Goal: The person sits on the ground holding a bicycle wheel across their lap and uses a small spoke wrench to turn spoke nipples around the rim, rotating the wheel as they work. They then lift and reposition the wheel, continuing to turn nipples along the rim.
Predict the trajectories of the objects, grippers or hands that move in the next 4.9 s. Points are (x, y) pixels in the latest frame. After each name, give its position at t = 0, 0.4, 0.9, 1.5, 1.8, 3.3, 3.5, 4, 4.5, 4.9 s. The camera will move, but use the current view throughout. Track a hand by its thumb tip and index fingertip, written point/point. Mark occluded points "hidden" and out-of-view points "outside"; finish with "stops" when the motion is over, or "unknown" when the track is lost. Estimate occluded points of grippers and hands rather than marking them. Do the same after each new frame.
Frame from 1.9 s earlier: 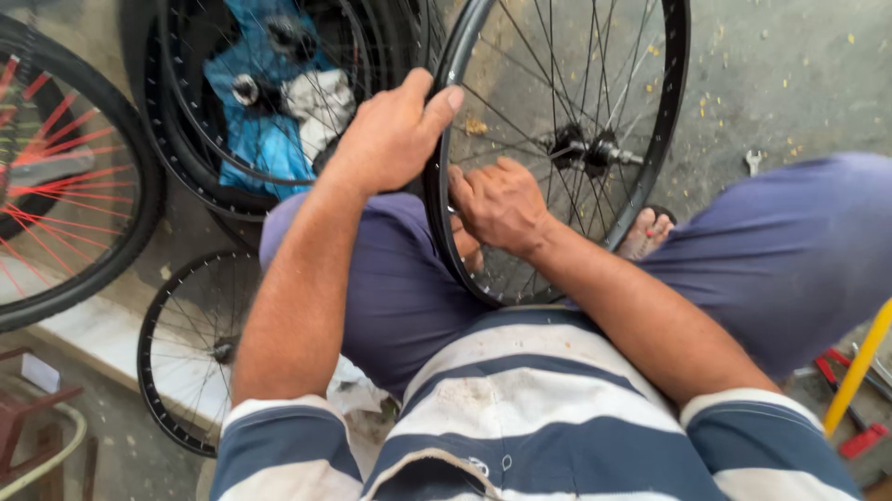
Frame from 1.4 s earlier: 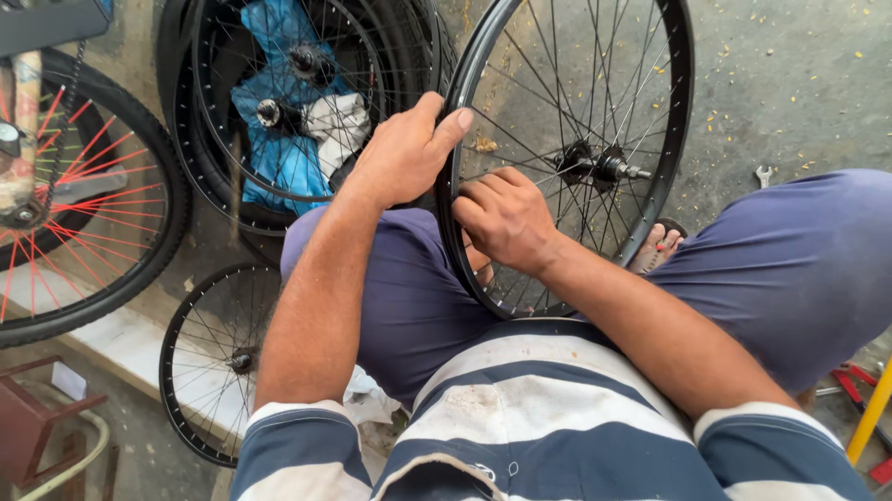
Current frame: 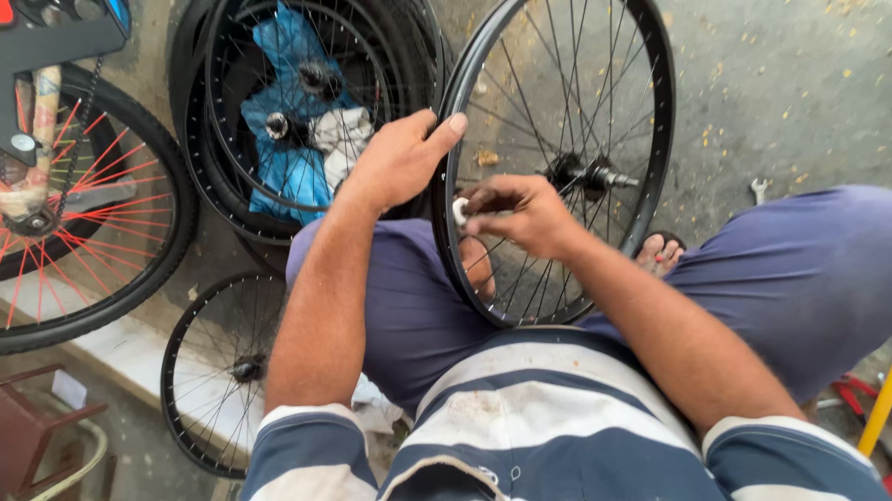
small round metal spoke wrench: (461, 210) (462, 208) (466, 210) (464, 222) (469, 218) (467, 213) (475, 213) (491, 187) (463, 199) (462, 204)
left hand: (461, 121)/(436, 148) (457, 119)/(434, 152) (458, 120)/(433, 150) (462, 121)/(433, 152) (462, 122)/(431, 151) (473, 101)/(450, 116) (490, 102)/(464, 72) (461, 150)/(435, 149) (456, 126)/(428, 153) (457, 124)/(428, 153)
right hand: (466, 228)/(462, 215) (470, 219)/(465, 209) (465, 216)/(469, 193) (456, 239)/(447, 212) (476, 229)/(485, 205) (465, 229)/(451, 199) (467, 236)/(468, 212) (492, 208)/(496, 185) (463, 216)/(471, 182) (468, 204)/(457, 192)

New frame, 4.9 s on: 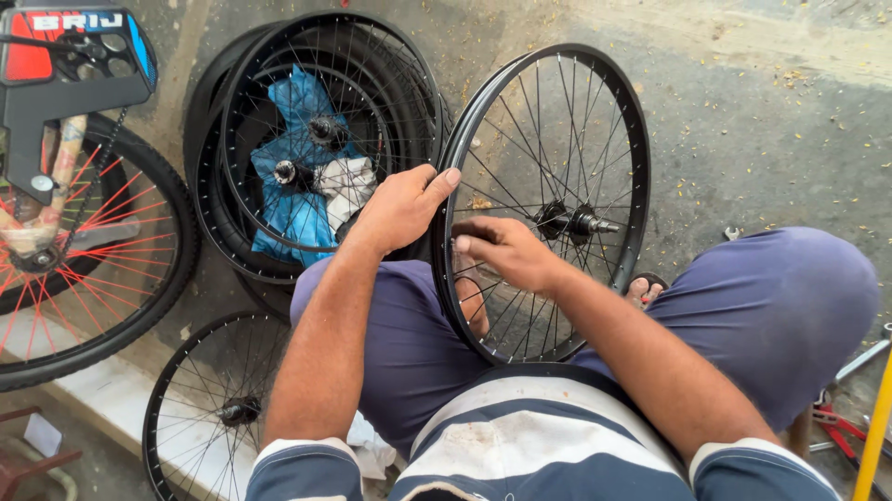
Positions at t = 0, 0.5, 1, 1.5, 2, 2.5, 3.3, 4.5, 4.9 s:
left hand: (455, 173)/(428, 198) (457, 177)/(431, 203) (462, 174)/(438, 193) (460, 175)/(435, 199) (465, 176)/(441, 195) (466, 176)/(440, 199) (467, 179)/(442, 194) (467, 176)/(442, 189) (473, 181)/(446, 190)
right hand: (464, 245)/(454, 234) (451, 270)/(453, 258) (474, 240)/(474, 223) (454, 280)/(444, 248) (461, 252)/(469, 225) (469, 243)/(475, 232) (460, 247)/(467, 240) (467, 257)/(471, 233) (477, 258)/(464, 229)

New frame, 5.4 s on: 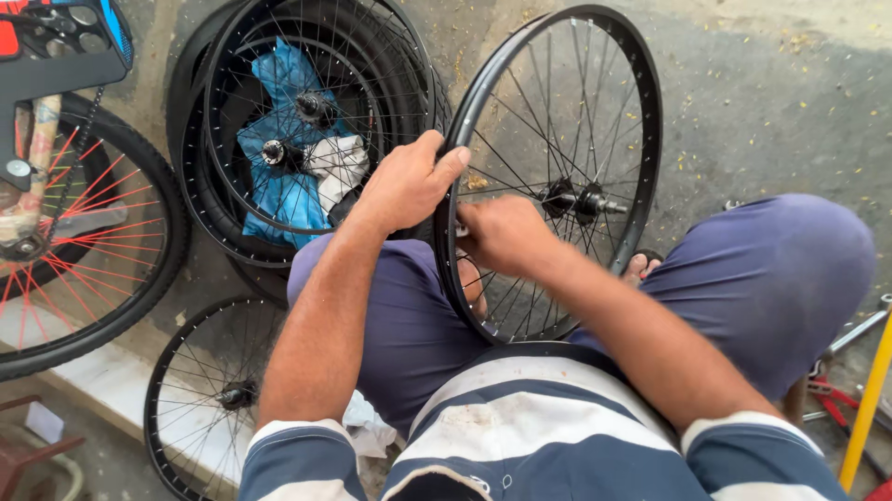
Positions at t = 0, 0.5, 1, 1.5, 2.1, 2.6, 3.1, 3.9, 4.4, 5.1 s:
small round metal spoke wrench: (461, 230) (463, 222) (483, 246) (453, 221) (456, 223) (455, 223) (455, 224) (458, 226) (459, 231) (462, 221)
left hand: (465, 152)/(436, 165) (463, 143)/(436, 157) (457, 176)/(430, 165) (449, 151)/(424, 172) (446, 151)/(420, 177) (446, 152)/(420, 179) (448, 151)/(424, 176) (453, 149)/(429, 174) stops
right hand: (464, 244)/(470, 226) (464, 234)/(462, 202) (476, 256)/(476, 235) (464, 223)/(454, 212) (451, 239)/(466, 217) (452, 239)/(464, 212) (456, 219)/(461, 199) (465, 222)/(466, 204) (455, 247)/(462, 221) (458, 236)/(453, 209)

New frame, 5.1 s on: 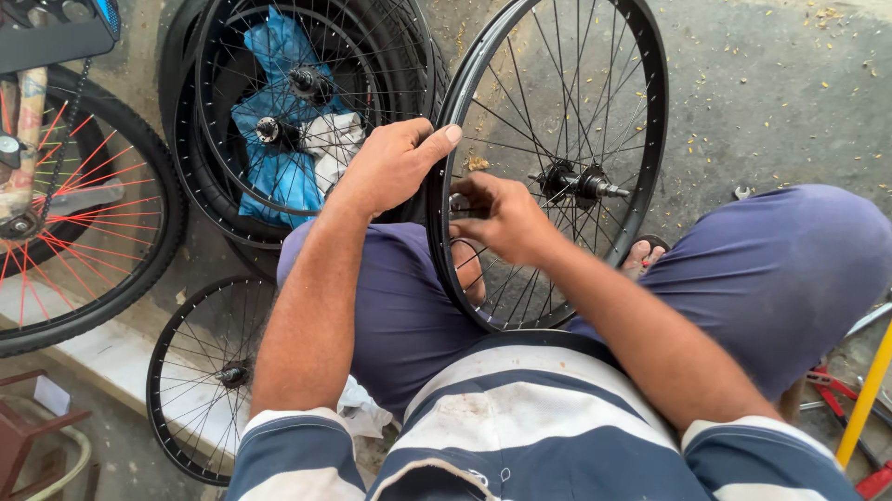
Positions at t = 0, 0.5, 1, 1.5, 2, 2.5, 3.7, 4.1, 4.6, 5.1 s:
small round metal spoke wrench: (459, 206) (465, 212) (455, 178) (453, 184) (456, 185) (452, 183) (451, 190) stops
left hand: (455, 131)/(427, 158) (464, 127)/(439, 117) (448, 147)/(425, 155) (446, 149)/(424, 158) (445, 143)/(423, 162) (448, 140)/(426, 158) (441, 154)/(419, 166) (449, 151)/(427, 164) stops
right hand: (454, 221)/(450, 194) (466, 223)/(465, 218) (461, 167)/(455, 162) (446, 197)/(445, 183) (462, 199)/(471, 168) (447, 191)/(443, 176) (459, 205)/(455, 176) (452, 190)/(457, 171) (462, 204)/(468, 183) (464, 204)/(455, 175)

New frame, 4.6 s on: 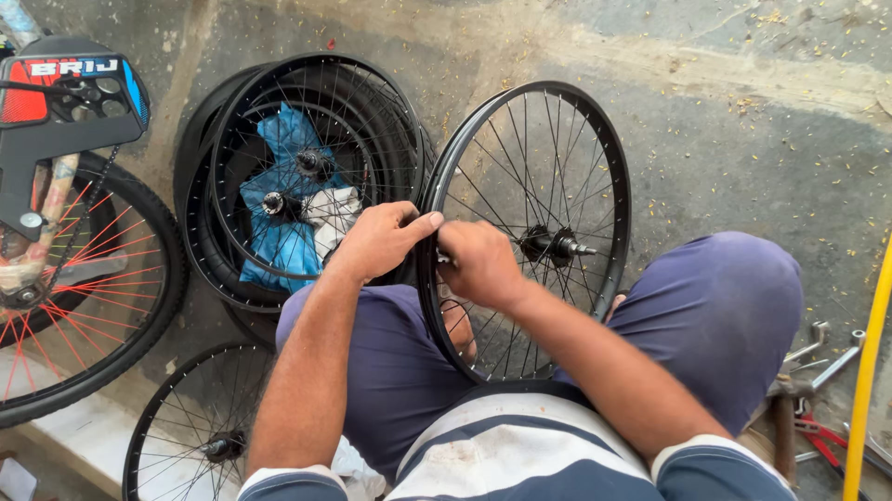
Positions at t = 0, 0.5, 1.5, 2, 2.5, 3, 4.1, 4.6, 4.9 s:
black spoked bicycle wheel without tire: (531, 237) (532, 239) (541, 237) (552, 252) (549, 256) (550, 251) (552, 279) (554, 312) (569, 295)
small round metal spoke wrench: (442, 257) (443, 254) (495, 236) (506, 246) (491, 249) (496, 242) (507, 246) (517, 276) (552, 244)
left hand: (436, 219)/(416, 231) (436, 220)/(418, 234) (482, 263)/(468, 222) (491, 284)/(477, 241) (481, 285)/(467, 243) (485, 281)/(471, 241) (493, 277)/(482, 233) (508, 290)/(502, 248) (535, 281)/(533, 236)
right hand: (450, 263)/(454, 244) (452, 264)/(443, 238) (502, 249)/(500, 231) (495, 253)/(494, 226) (490, 264)/(482, 238) (485, 260)/(496, 243) (487, 251)/(491, 230) (508, 275)/(504, 234) (523, 236)/(527, 218)

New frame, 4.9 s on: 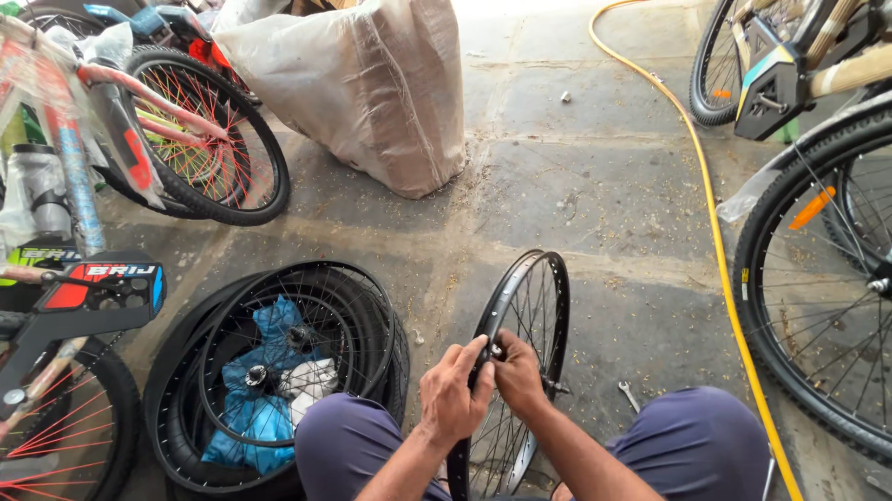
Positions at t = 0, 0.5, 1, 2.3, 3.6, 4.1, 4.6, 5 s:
black spoked bicycle wheel without tire: (513, 381) (514, 369) (507, 358) (515, 344) stops
small round metal spoke wrench: (496, 349) (504, 344) (532, 362) hidden hidden (535, 367) (541, 368) (545, 368)
left hand: (487, 366)/(481, 335) (491, 359)/(475, 323) (493, 358)/(485, 330) (506, 360)/(531, 363) (506, 359)/(531, 362) (513, 363)/(537, 363) (500, 360)/(528, 360) (487, 345)/(513, 347)
right hand: (475, 343)/(477, 334) (482, 340)/(484, 323) (516, 366)/(510, 346) (524, 386)/(517, 349) (514, 373)/(508, 344) (521, 378)/(506, 342) (521, 377)/(513, 345) (516, 378)/(512, 353)

